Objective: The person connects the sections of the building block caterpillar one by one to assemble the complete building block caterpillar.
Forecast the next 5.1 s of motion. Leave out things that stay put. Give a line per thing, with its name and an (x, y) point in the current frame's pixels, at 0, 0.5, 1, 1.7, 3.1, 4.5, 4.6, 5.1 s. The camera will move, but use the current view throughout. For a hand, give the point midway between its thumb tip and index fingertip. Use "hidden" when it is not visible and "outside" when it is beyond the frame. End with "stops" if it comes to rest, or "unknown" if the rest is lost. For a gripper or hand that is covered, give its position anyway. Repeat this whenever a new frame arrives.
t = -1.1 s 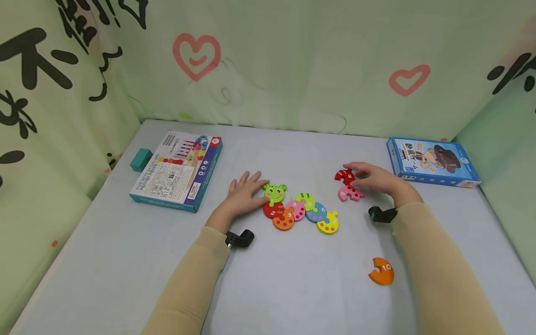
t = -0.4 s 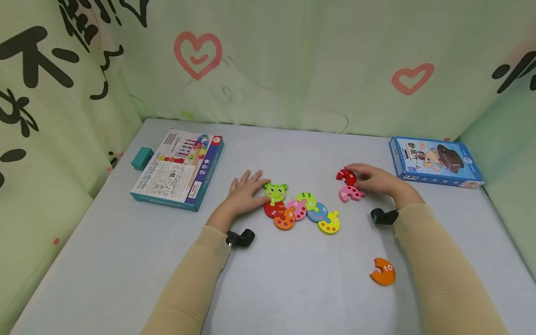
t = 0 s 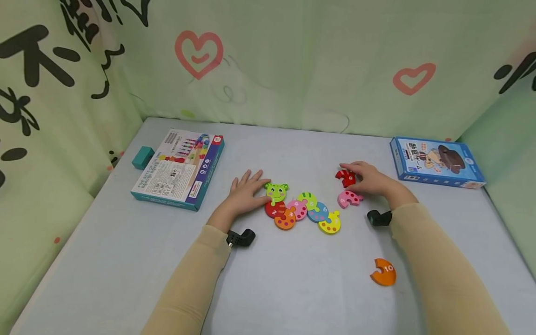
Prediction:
red caterpillar piece number 8: (346, 177) (350, 181) (345, 207) hidden (339, 213) stops
right hand: (348, 178) (350, 183) (345, 208) unknown

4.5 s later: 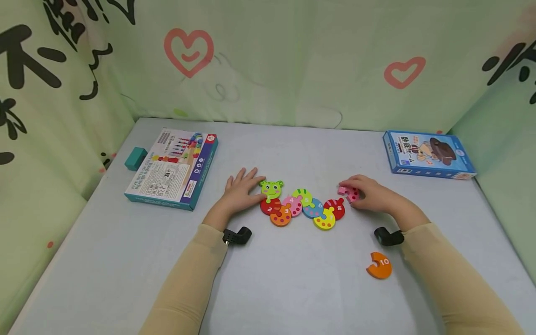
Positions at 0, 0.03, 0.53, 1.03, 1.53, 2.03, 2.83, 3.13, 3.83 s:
orange caterpillar tail piece number 10: (380, 266) (380, 266) (380, 266) (380, 266) (380, 266) (380, 266) (380, 266) (381, 259) (361, 211)
right hand: (349, 194) (349, 194) (346, 199) (346, 198) (347, 198) (363, 216) (375, 256) (376, 253) (360, 210)

